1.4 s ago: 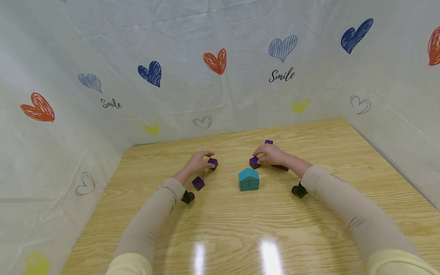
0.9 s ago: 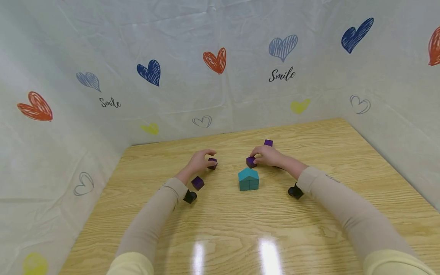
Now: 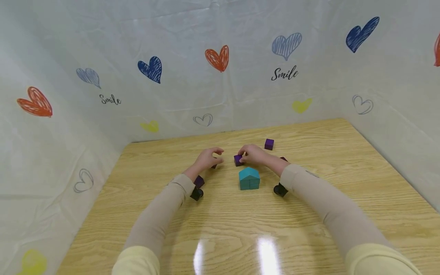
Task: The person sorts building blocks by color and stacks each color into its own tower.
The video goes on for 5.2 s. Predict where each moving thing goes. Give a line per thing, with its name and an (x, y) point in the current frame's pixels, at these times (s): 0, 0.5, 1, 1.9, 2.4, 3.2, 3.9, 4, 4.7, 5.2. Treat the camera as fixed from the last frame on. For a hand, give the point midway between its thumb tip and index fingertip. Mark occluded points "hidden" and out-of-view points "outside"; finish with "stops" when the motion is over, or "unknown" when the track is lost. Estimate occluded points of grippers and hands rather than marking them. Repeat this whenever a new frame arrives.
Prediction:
purple cube block: (214, 166) (214, 166) (213, 162) (218, 159) (227, 159) stops
left hand: (222, 156) (212, 157) (210, 161) (217, 159) (226, 158) stops

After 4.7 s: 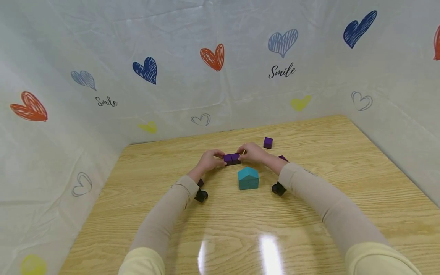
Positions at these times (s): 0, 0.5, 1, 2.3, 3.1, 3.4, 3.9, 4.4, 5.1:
purple cube block: (267, 143) (267, 143) (267, 143) (267, 143) (254, 145) (248, 146) (238, 151) stops
right hand: (236, 157) (236, 157) (238, 151) (267, 142) (253, 144) (246, 146) (237, 151) (235, 152) (237, 156)

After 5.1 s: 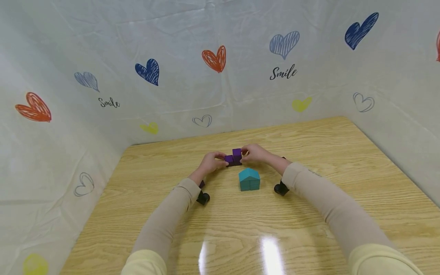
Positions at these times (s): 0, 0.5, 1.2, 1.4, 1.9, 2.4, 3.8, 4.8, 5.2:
purple cube block: (203, 184) (203, 184) (203, 184) (203, 184) (203, 184) (203, 184) (199, 180) (216, 159) (223, 155)
left hand: (225, 160) (226, 160) (223, 158) (217, 154) (204, 160) (196, 174) (195, 181) (213, 159) (220, 155)

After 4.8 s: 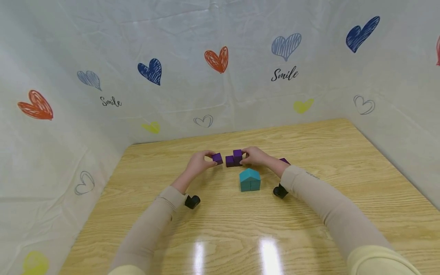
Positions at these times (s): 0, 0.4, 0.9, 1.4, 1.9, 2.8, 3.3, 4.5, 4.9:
purple cube block: (217, 159) (224, 155) (227, 156) stops
left hand: (214, 159) (221, 156) stops
right hand: (238, 159) (238, 159) (238, 160) (238, 160) (238, 160) (238, 161) (240, 160) (282, 163) (282, 164)

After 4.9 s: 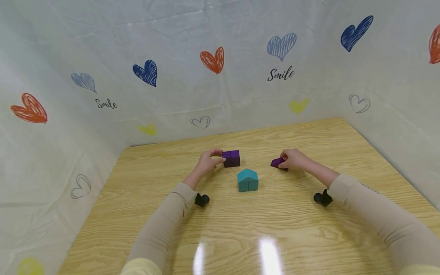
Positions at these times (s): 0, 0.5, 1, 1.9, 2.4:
purple triangular roof block: (278, 163) (275, 161) (264, 154) (233, 150) (229, 151)
right hand: (280, 164) (276, 160) (265, 153) (232, 150) (228, 152)

